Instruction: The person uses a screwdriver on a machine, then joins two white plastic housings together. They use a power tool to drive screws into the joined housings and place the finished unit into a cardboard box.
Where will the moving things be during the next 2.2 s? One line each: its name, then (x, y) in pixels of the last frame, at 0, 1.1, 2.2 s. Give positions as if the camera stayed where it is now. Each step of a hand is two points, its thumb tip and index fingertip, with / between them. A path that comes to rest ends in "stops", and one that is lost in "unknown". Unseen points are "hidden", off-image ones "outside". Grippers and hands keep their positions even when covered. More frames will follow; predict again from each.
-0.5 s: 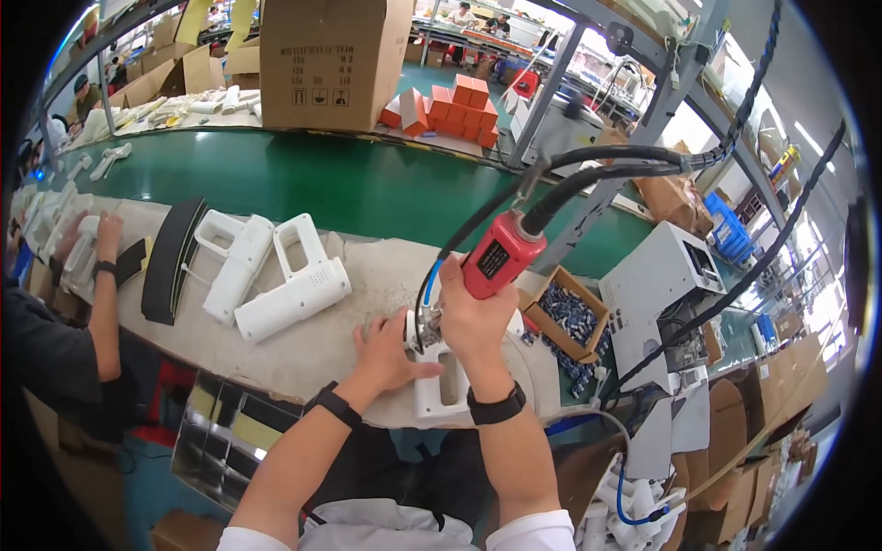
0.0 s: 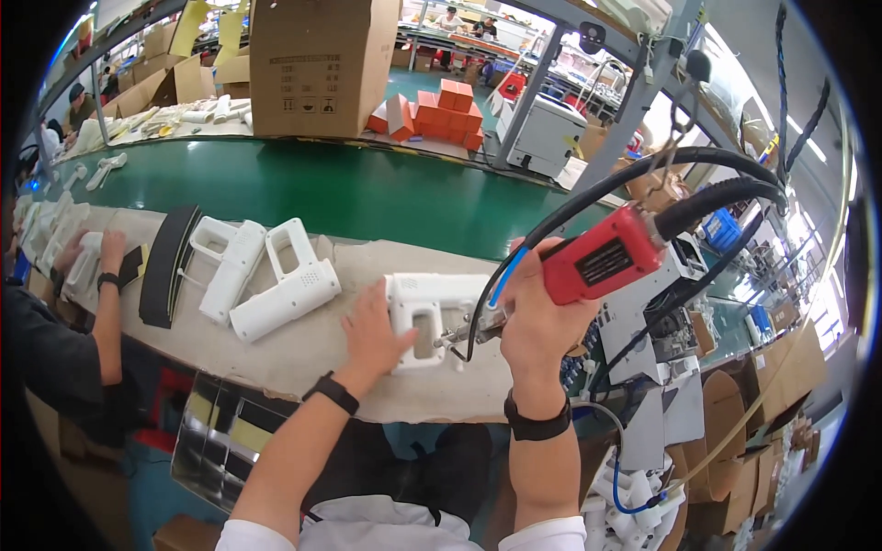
red power screwdriver: (595, 262) (512, 259) (536, 239)
white plastic gun-shaped housing: (434, 306) (408, 298) (378, 399)
left hand: (415, 334)/(382, 282) (414, 329)/(382, 284) (336, 434)/(329, 377)
right hand: (514, 247)/(525, 248) (437, 260)/(449, 259) (475, 423)/(479, 398)

